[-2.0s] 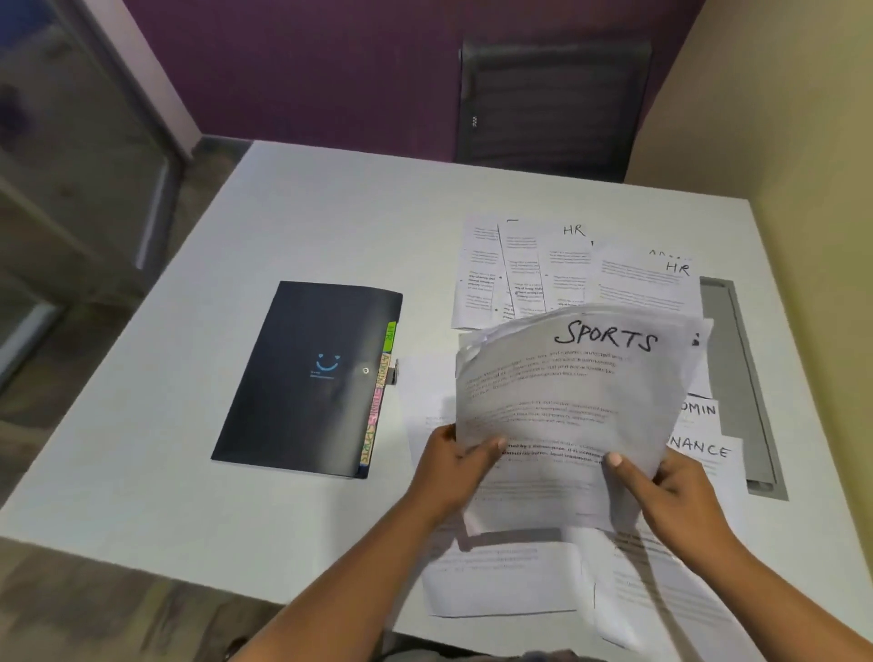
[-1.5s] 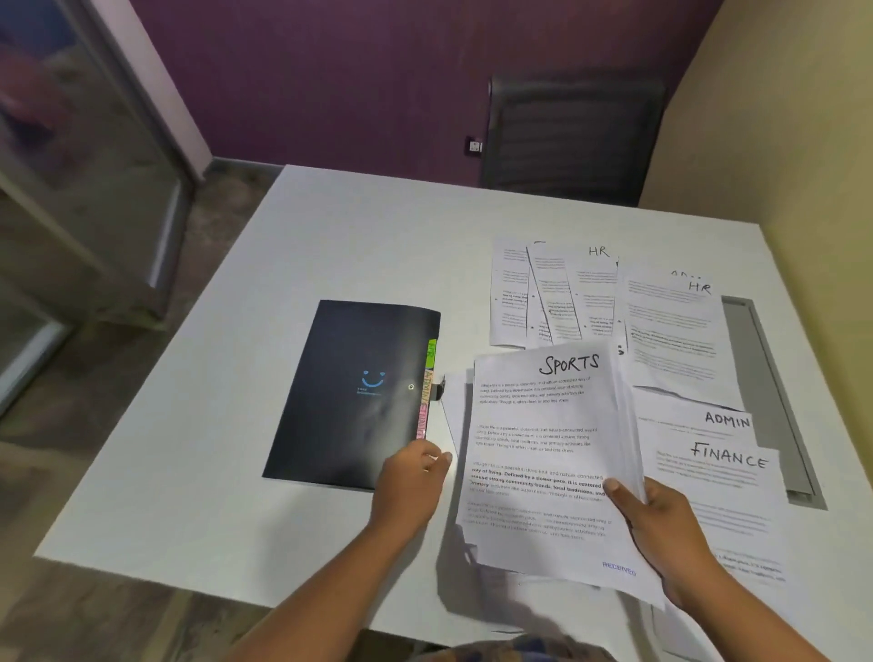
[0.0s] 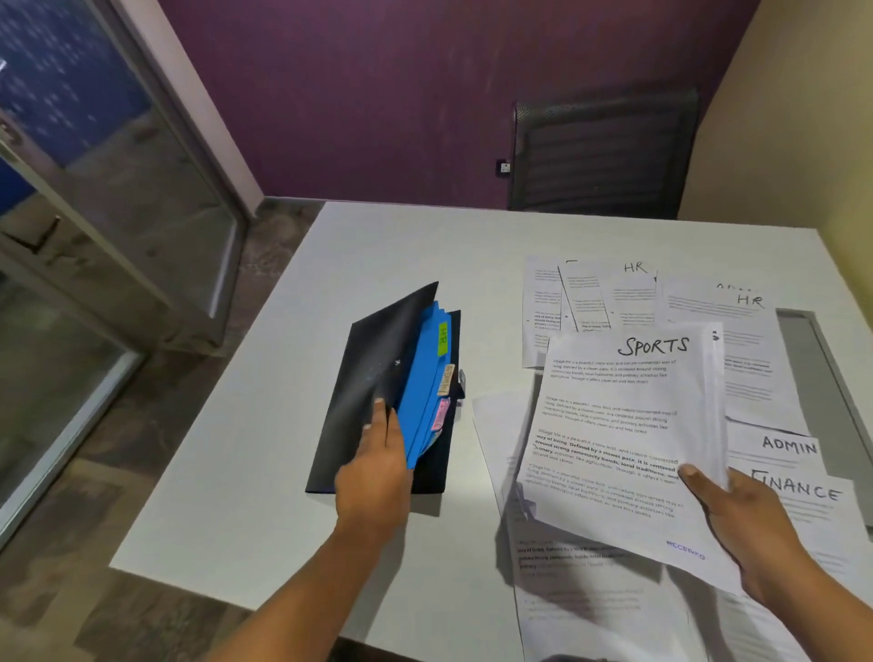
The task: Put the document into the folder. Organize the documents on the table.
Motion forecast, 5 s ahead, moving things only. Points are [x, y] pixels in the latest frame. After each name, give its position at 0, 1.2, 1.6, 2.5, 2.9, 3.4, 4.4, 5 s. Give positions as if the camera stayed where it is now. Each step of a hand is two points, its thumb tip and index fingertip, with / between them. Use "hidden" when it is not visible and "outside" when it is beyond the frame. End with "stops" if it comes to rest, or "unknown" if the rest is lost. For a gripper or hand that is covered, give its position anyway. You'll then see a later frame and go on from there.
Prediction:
black expanding folder with smiley: [382, 396] [406, 427] [419, 427] [412, 421] [417, 421] [428, 413] [414, 430] [422, 428]
stack of SPORTS papers: [628, 448] [626, 451] [547, 391] [514, 391] [491, 383] [478, 454] hidden hidden
left hand: [411, 464]/[387, 402] [453, 478]/[442, 460] [460, 478]/[451, 488] [476, 471]/[457, 465] [473, 470]/[460, 464] [474, 463]/[470, 472] [449, 529]/[477, 495] [482, 533]/[472, 512]
right hand: [683, 468]/[675, 470] [685, 467]/[676, 471] [608, 402]/[621, 435] [566, 382]/[586, 418] [528, 367]/[546, 399] [479, 428]/[480, 418] [738, 632]/[744, 645] [766, 602]/[773, 602]

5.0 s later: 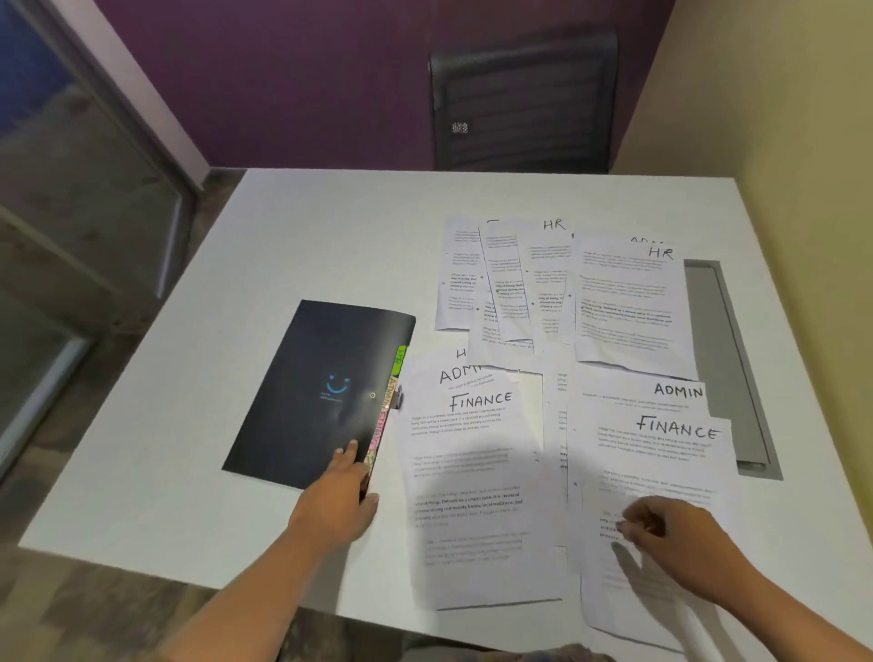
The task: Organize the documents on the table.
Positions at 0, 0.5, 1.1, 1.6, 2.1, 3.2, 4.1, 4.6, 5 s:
FINANCE sheet: [482, 486] [482, 486] [482, 486] [478, 489] [518, 438] [530, 423] [514, 362] [644, 425] [619, 446]
FINANCE sheet: [657, 512] [657, 512] [657, 512] [657, 512] [655, 519] [718, 448] [628, 451] [658, 443] [641, 438]
left hand: [377, 491]/[373, 471] [391, 478]/[378, 440] [420, 502]/[395, 487] [416, 490]/[424, 505] [457, 458]/[468, 457] [511, 452]/[521, 453] [527, 424]/[545, 459] [536, 436]/[564, 431] [561, 426]/[584, 399]
right hand: [622, 534]/[625, 534] [642, 557]/[645, 566] [555, 546]/[555, 526] [550, 534]/[549, 505] [700, 538]/[741, 547] [795, 474]/[778, 474] [673, 481]/[661, 469] [660, 463]/[673, 449] [643, 464]/[652, 438]

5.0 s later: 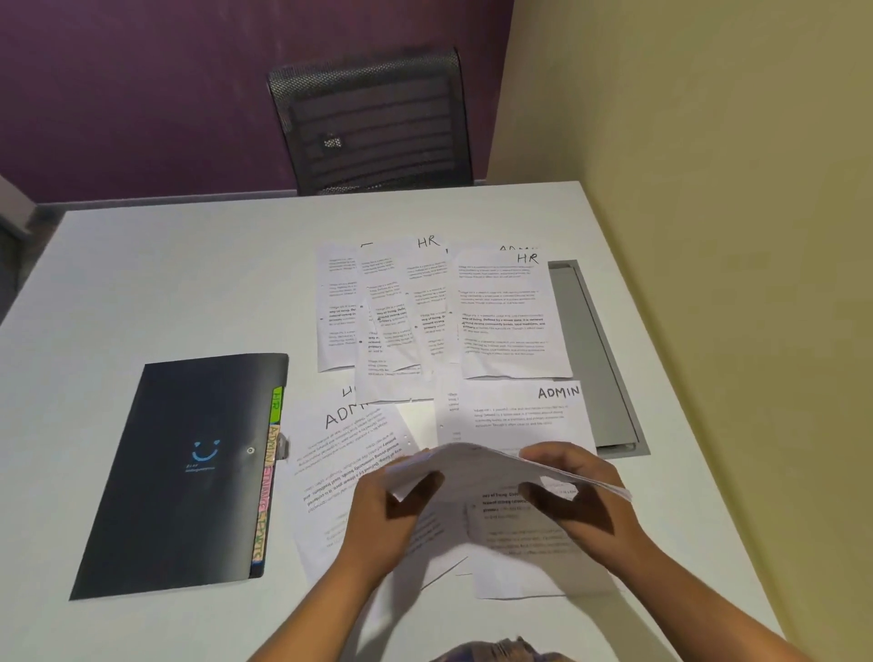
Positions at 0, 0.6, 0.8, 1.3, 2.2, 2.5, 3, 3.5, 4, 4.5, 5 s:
FINANCE sheet: [502, 480] [450, 375] [435, 369] [399, 367] [399, 373] [397, 373] [402, 375] [431, 326] [492, 317] [490, 317] [482, 327]
bunch of HR and ADMIN papers: [510, 310] [510, 310] [517, 303] [497, 307] [496, 289] [512, 320] [515, 322] [526, 265] stops
FINANCE sheet with bold heading: hidden hidden hidden hidden hidden [450, 266] [450, 266] [450, 266] [420, 288] [412, 281] [367, 242]
left hand: [439, 471]/[452, 443] [404, 397]/[414, 397] [387, 384]/[395, 383] [366, 387]/[369, 384] [368, 394]/[369, 391] [368, 394]/[367, 390] [367, 398]/[368, 395] [389, 346]/[397, 350] [427, 316]/[406, 323] [383, 302]/[391, 309] [322, 284]/[330, 273]
right hand: [521, 490]/[527, 460] [525, 344]/[512, 363] [538, 324]/[548, 343] [521, 344]/[538, 345] [528, 324]/[540, 317] [556, 361]/[560, 342] [552, 343]/[572, 320] [485, 337]/[482, 337] [524, 337]/[522, 342] [527, 338]/[524, 340] [517, 342]/[515, 330]

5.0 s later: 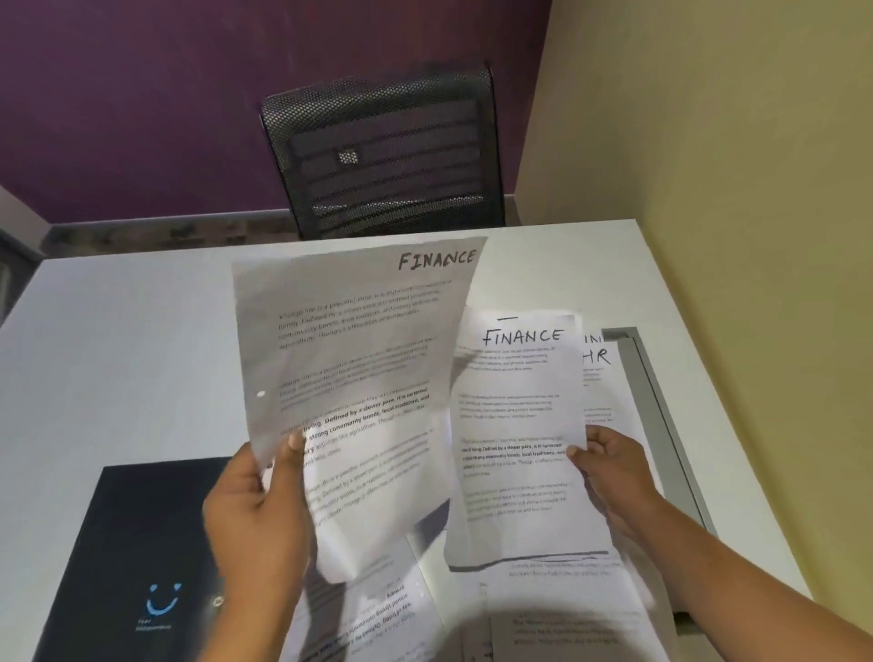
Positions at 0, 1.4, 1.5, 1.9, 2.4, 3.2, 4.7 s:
FINANCE sheet: [521, 437] [522, 299] [557, 311] hidden hidden hidden hidden
FINANCE sheet with bold heading: [357, 403] [487, 440] [517, 436] [493, 452] [508, 438] [554, 443] [551, 441]
bunch of papers headed HR: [394, 363] [394, 363] [394, 363] [394, 363] [394, 363] [425, 395] [379, 392]
left hand: [299, 430]/[308, 424] [422, 481]/[416, 459] [427, 473]/[428, 453] [438, 462]/[428, 434] [438, 408]/[427, 396] [405, 402]/[403, 415] [334, 416]/[338, 385]
right hand: [566, 453]/[563, 436] [540, 469]/[542, 446] [547, 458]/[555, 436] [529, 473]/[553, 433] [558, 442]/[552, 429] [581, 463]/[580, 451] [581, 464]/[580, 454]

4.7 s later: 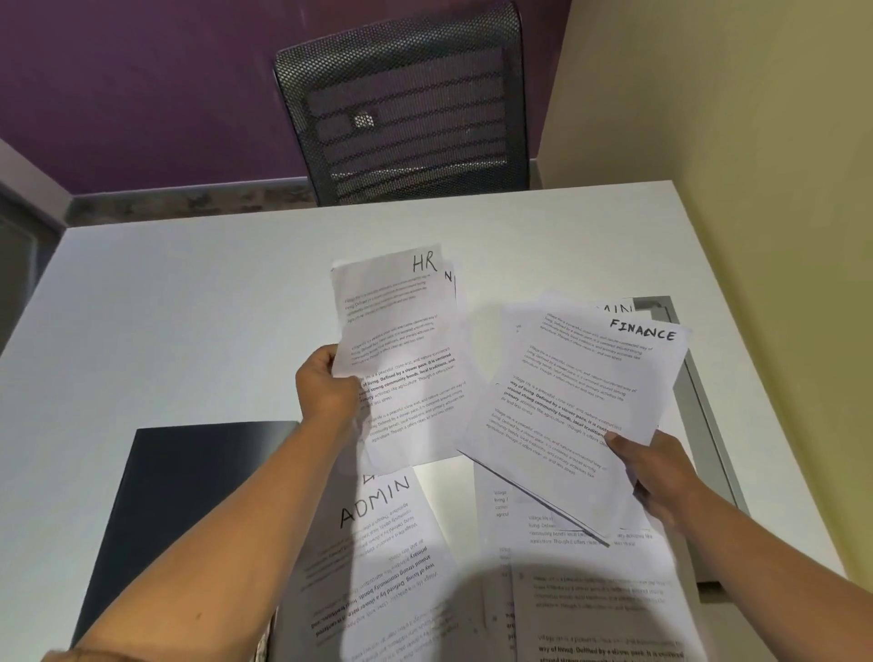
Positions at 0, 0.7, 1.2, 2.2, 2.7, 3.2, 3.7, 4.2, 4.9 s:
FINANCE sheet with bold heading: [576, 412] [576, 414] [575, 414] [575, 394] [471, 530] hidden hidden hidden hidden
bunch of papers headed HR: [406, 358] [432, 372] [391, 382] stops
FINANCE sheet: hidden [377, 345] [340, 300] hidden hidden hidden hidden hidden hidden
left hand: [356, 384]/[359, 354] [393, 387]/[358, 384] [283, 310]/[290, 307] outside/[378, 623] outside outside outside outside outside
right hand: [606, 436]/[606, 426] [606, 435]/[609, 427] [606, 434]/[609, 429] outside/[588, 627] outside/[609, 659] outside outside outside outside/[724, 653]

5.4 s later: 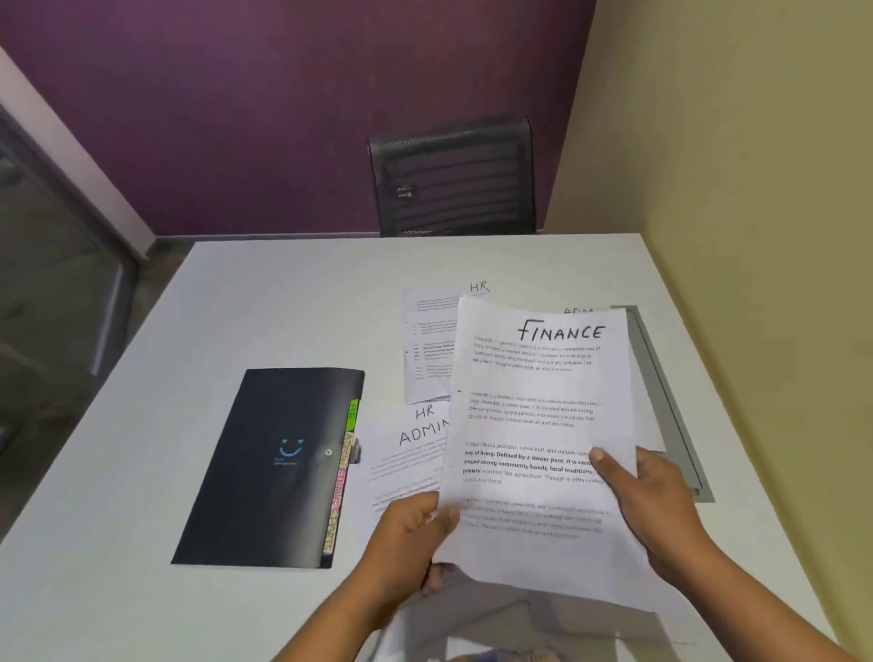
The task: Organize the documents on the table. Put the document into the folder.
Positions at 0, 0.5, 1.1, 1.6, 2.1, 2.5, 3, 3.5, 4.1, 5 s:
black expanding folder with smiley: [274, 464] [274, 464] [269, 463] [253, 456] [250, 456] [259, 454] [255, 455] [253, 456] [283, 442] [288, 448]
FINANCE sheet: [543, 448] [477, 470] [461, 491] [447, 483] [447, 483] [410, 443] [342, 407] [329, 435] [336, 486] hidden
left hand: [457, 505]/[477, 508] [383, 514]/[396, 521] [325, 548]/[284, 492] [296, 523]/[280, 481] [267, 523]/[275, 461] [278, 542]/[282, 485] [292, 557]/[286, 495] [287, 528]/[280, 474] [298, 512]/[280, 448] [343, 535]/[349, 462]
right hand: [594, 450]/[587, 448] [527, 478]/[523, 476] [503, 509]/[500, 505] [489, 499]/[483, 503] [488, 498]/[482, 497] [454, 456]/[447, 451] [384, 413]/[378, 425] [347, 431]/[361, 431] [327, 456]/[340, 441] [567, 575]/[558, 566]

